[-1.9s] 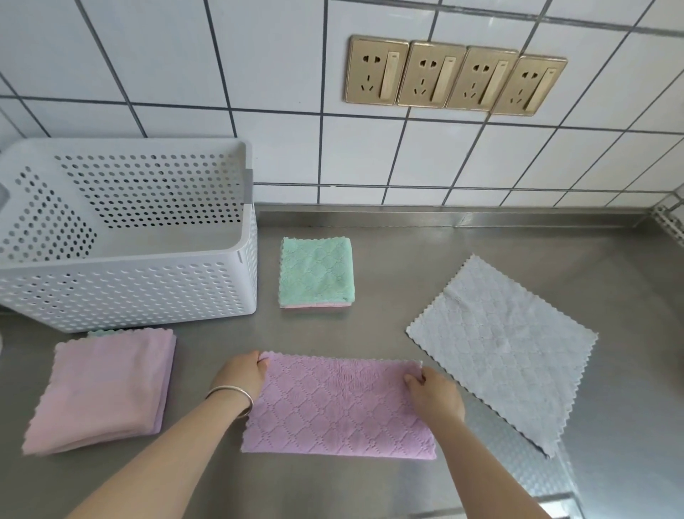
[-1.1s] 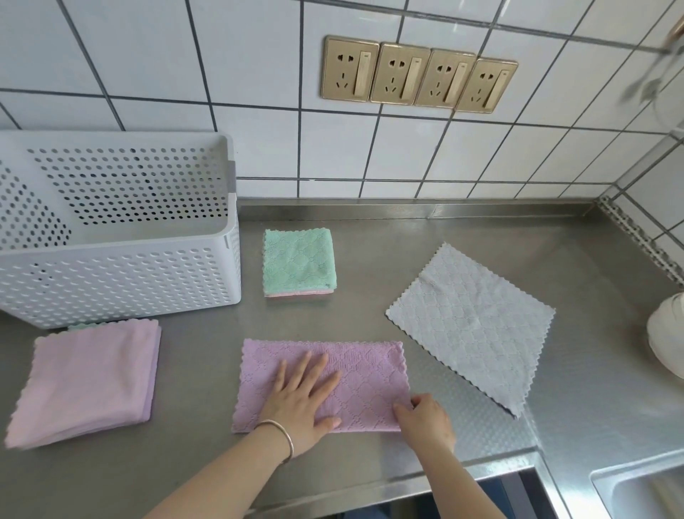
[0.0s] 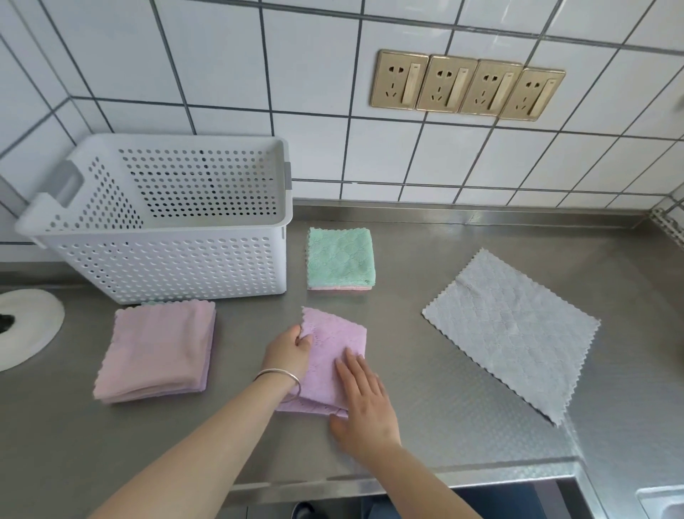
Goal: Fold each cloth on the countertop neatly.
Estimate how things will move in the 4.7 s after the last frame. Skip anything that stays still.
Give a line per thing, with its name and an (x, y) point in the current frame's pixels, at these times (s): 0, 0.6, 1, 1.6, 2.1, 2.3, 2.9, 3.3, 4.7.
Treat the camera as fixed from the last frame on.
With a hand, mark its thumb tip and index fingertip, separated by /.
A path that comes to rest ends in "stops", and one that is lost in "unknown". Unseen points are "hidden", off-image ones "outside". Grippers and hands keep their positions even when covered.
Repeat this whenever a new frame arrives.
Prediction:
purple quilted cloth: (326, 362) (322, 368) (322, 369) (340, 301) (339, 246) stops
grey and purple two-sided cloth: (513, 329) (513, 329) (513, 329) (513, 329) (513, 329) (513, 329) (512, 334) (454, 351) (369, 394)
left hand: (307, 336)/(306, 344) (295, 355)/(288, 340) (291, 355)/(277, 354) (314, 291)/(305, 301) (317, 255)/(305, 245) (317, 260)/(304, 248) (354, 313)/(348, 291) (378, 347)/(379, 329) (299, 441)/(315, 436)
right hand: (331, 422)/(336, 364) (335, 422)/(340, 378) (331, 406)/(342, 376) (361, 315)/(369, 318) (359, 253)/(368, 252) (360, 258)/(368, 254) (440, 335)/(445, 335) (390, 382)/(389, 381) (332, 455)/(318, 446)

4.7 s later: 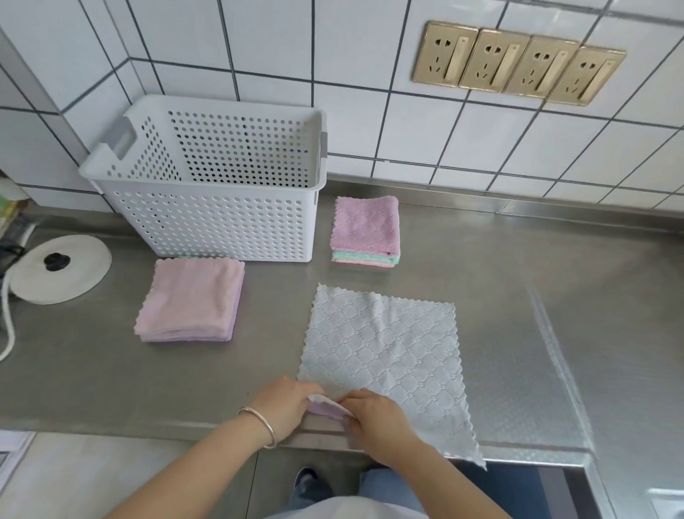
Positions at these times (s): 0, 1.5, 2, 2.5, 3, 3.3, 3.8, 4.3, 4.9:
grey and purple two-sided cloth: (385, 364) (379, 340) (377, 336) (377, 335) (357, 316) (352, 321) (350, 322) (349, 323) (354, 332)
left hand: (316, 394)/(330, 394) (320, 291)/(312, 297) (330, 300)/(313, 286) (403, 353)/(402, 317) (396, 291)/(394, 302) (333, 301)/(333, 295) (317, 310)/(316, 287) (313, 312)/(305, 306) (318, 312)/(312, 320)
right hand: (345, 413)/(331, 404) (450, 316)/(448, 325) (463, 320)/(472, 328) (447, 358)/(452, 372) (379, 329)/(379, 315) (364, 368)/(364, 316) (366, 351)/(364, 312) (339, 363)/(354, 325) (372, 330)/(375, 335)

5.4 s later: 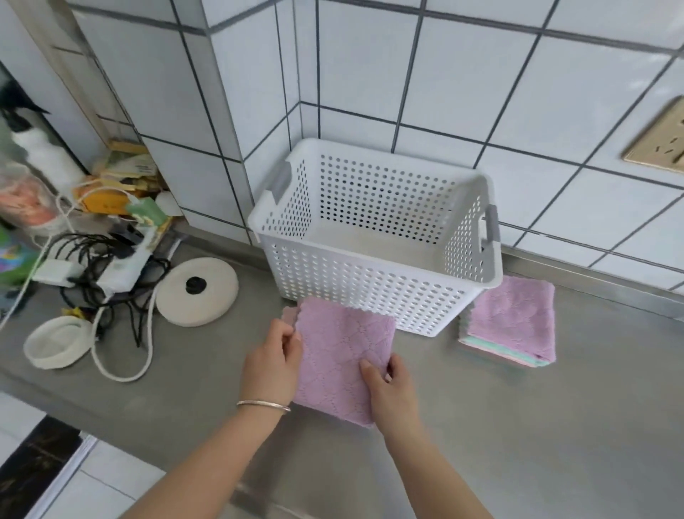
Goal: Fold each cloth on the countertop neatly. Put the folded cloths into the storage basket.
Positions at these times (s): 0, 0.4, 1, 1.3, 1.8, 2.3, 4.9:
grey and purple two-sided cloth: (340, 358) (317, 351) (311, 354) (314, 353) (313, 362) (304, 320) (335, 246)
pale pink stack of folded cloths: (290, 316) (290, 316) (290, 316) (291, 393) (291, 407) (240, 250) (326, 272)
left hand: (296, 332)/(292, 341) (279, 330)/(273, 334) (303, 351)/(301, 333) (301, 350)/(271, 320) (288, 340)/(283, 338) (259, 291)/(274, 273) (333, 242)/(324, 230)
right hand: (361, 360)/(365, 361) (342, 348)/(355, 341) (308, 353)/(330, 319) (332, 347)/(365, 335) (332, 356)/(335, 368) (323, 335)/(328, 322) (358, 240)/(355, 218)

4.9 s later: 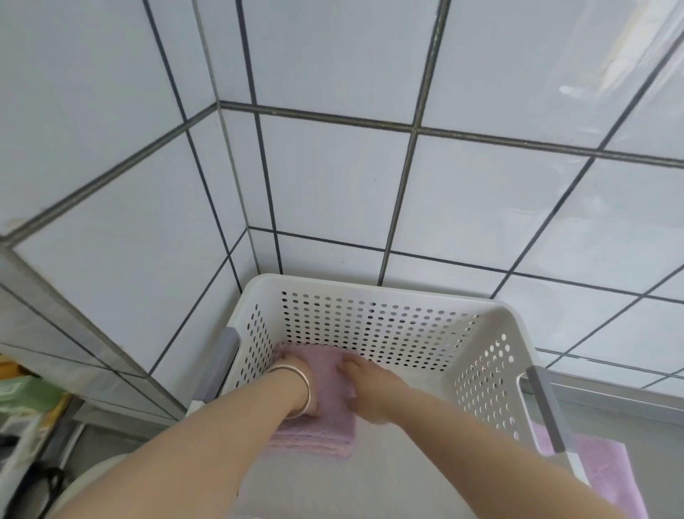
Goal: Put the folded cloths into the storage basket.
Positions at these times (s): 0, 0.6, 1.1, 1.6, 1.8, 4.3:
purple quilted cloth: (598, 471) (598, 471) (542, 481) (544, 484) (590, 486) (407, 410)
left hand: (315, 408)/(300, 379) outside (548, 488)/(496, 458) (554, 475)/(501, 468) (598, 476)/(545, 464) (372, 461)/(390, 395)
right hand: (350, 397)/(341, 357) outside (603, 479)/(606, 484) (608, 480)/(592, 487) (671, 486)/(646, 504) (437, 453)/(440, 471)

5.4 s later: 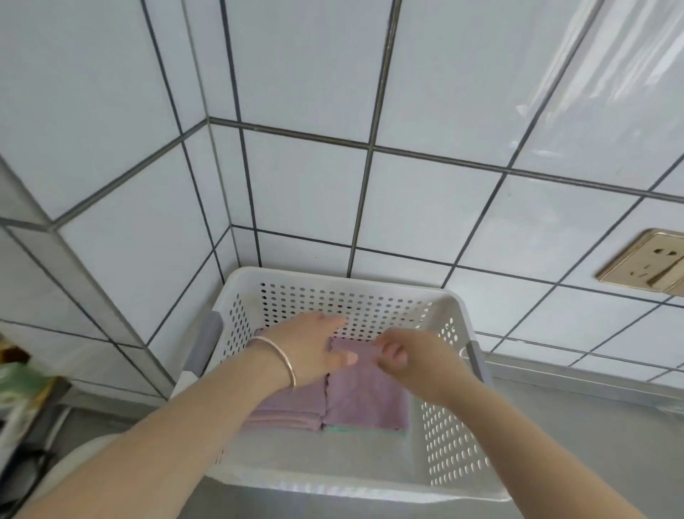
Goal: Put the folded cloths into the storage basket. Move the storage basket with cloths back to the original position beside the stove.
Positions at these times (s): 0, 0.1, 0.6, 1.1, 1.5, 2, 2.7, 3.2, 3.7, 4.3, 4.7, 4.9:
white perforated storage basket: (342, 391) (342, 391) (337, 396) (387, 489) outside outside hidden hidden hidden hidden hidden hidden
left hand: (356, 349)/(348, 313) (313, 324)/(303, 285) (243, 348)/(220, 315) (235, 369)/(247, 377) (325, 495)/outside outside unknown
right hand: (374, 352)/(372, 338) (412, 340)/(408, 325) (460, 359)/(456, 362) (567, 459)/(583, 473) outside unknown

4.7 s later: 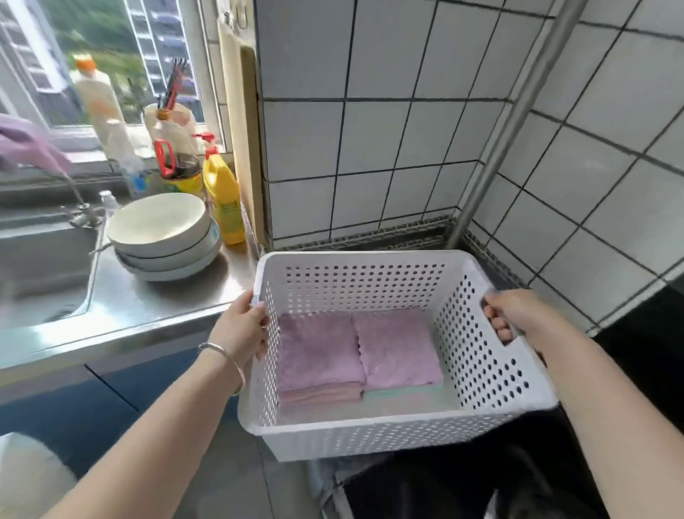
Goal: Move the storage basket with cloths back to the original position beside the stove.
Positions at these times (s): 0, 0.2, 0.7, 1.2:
white perforated storage basket: (379, 351) (385, 326) (394, 306) (411, 294)
left hand: (262, 305)/(277, 292) (280, 291)/(291, 276) (302, 281)/(305, 264) (330, 266)/(333, 258)
right hand: (485, 294)/(490, 311) (468, 271)/(471, 284) (470, 255)/(474, 273) (504, 274)/(503, 271)

